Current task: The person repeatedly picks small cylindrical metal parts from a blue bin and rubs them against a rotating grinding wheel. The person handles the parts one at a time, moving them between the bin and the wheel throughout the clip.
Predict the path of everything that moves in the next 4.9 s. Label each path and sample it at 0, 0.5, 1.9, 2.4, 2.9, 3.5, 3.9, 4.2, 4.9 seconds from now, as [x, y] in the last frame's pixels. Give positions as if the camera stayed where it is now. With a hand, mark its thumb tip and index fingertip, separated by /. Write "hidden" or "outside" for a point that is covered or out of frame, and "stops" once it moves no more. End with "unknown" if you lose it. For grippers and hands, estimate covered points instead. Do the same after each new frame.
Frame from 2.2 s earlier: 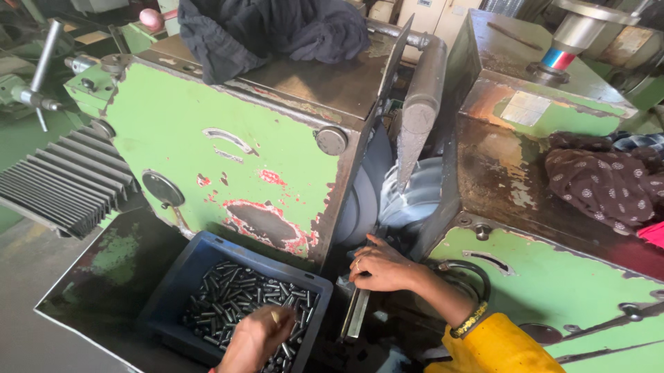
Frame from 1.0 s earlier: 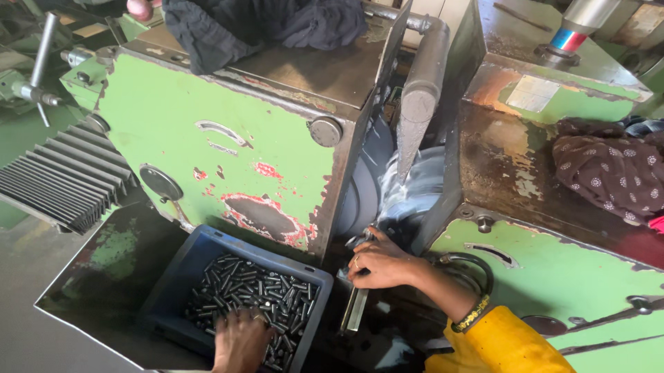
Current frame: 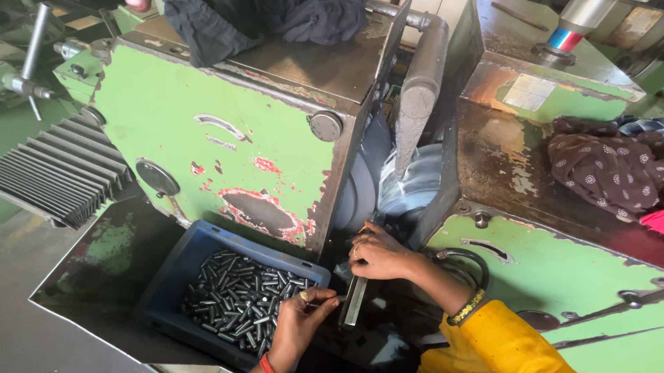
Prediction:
small cylindrical metal pin: [336, 298] [349, 292] hidden hidden hidden hidden hidden hidden hidden
small cylindrical metal pin: hidden hidden [347, 291] [352, 275] hidden hidden hidden hidden hidden
left hand: [334, 303]/[333, 295] [334, 303]/[345, 292] [340, 299]/[341, 290] [338, 292]/[348, 270] [285, 346]/[290, 332] outside/[277, 365] outside/[272, 371] [275, 365]/[276, 361] [344, 305]/[339, 297]
right hand: [358, 270]/[358, 269] [352, 287]/[349, 273] [358, 268]/[358, 267] [355, 286]/[356, 273] [355, 279]/[355, 276] [355, 274]/[355, 273] [356, 272]/[355, 271] stops

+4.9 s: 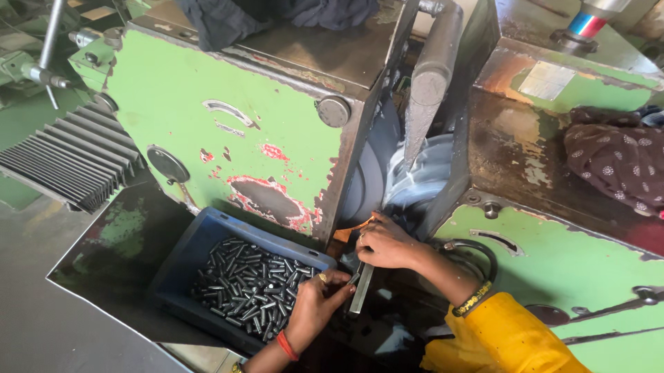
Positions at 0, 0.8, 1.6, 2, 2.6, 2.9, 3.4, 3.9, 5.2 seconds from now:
small cylindrical metal pin: hidden hidden [302, 283] [354, 279] hidden hidden hidden hidden hidden
left hand: [351, 289]/[346, 281] [279, 314]/[263, 307] [297, 292]/[297, 283] [349, 291]/[347, 284] [294, 271]/[289, 248] [261, 298]/[262, 285] [261, 296]/[257, 283] [320, 283]/[320, 273] [259, 293]/[263, 284]
right hand: [364, 255]/[365, 254] [364, 265]/[363, 262] [363, 258]/[362, 256] [364, 255]/[364, 254] [361, 268]/[361, 265] [361, 264]/[360, 260] [361, 261]/[362, 258] [363, 255]/[362, 253] [362, 261]/[361, 258]

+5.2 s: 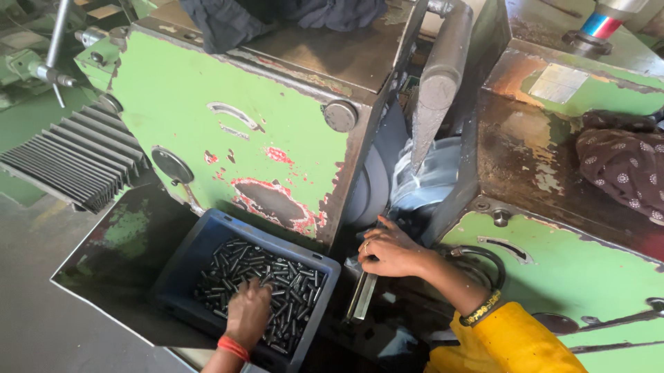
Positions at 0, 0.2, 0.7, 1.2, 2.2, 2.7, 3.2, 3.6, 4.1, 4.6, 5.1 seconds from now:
left hand: [262, 298]/[266, 289] [266, 298]/[269, 296] [286, 289]/[284, 285] [345, 284]/[348, 278] [306, 240]/[309, 226] [303, 290]/[306, 284] [362, 270]/[358, 264] [349, 264]/[362, 252] [295, 293]/[297, 288] [304, 288]/[309, 274] [363, 272]/[363, 264]
right hand: [367, 266]/[365, 263] [367, 263]/[367, 261] [367, 259]/[368, 256] [363, 255]/[363, 250] [367, 265]/[363, 255] [374, 254]/[372, 251] [373, 249]/[371, 246] [370, 270]/[368, 253] [377, 257]/[374, 252] [373, 252]/[371, 250] [372, 249]/[368, 247]

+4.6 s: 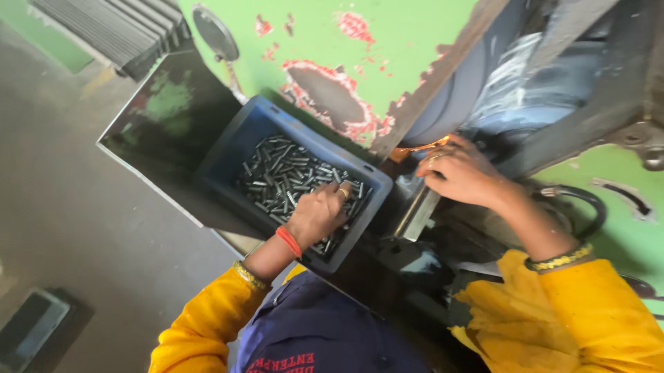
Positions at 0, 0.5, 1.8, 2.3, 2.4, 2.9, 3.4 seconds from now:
small cylindrical metal pin: hidden hidden [370, 202] [417, 205] [425, 197] hidden hidden
left hand: [341, 206]/[348, 192] [414, 200]/[416, 192] [359, 214]/[362, 203] [413, 210]/[413, 199] [412, 208]/[417, 196] [355, 232]/[350, 215] [316, 244]/[314, 238]
right hand: [427, 179]/[423, 176] [428, 175]/[421, 172] [428, 183]/[425, 181] [428, 182]/[424, 175] [427, 182]/[419, 176] [426, 194]/[421, 189] [426, 189]/[422, 187]

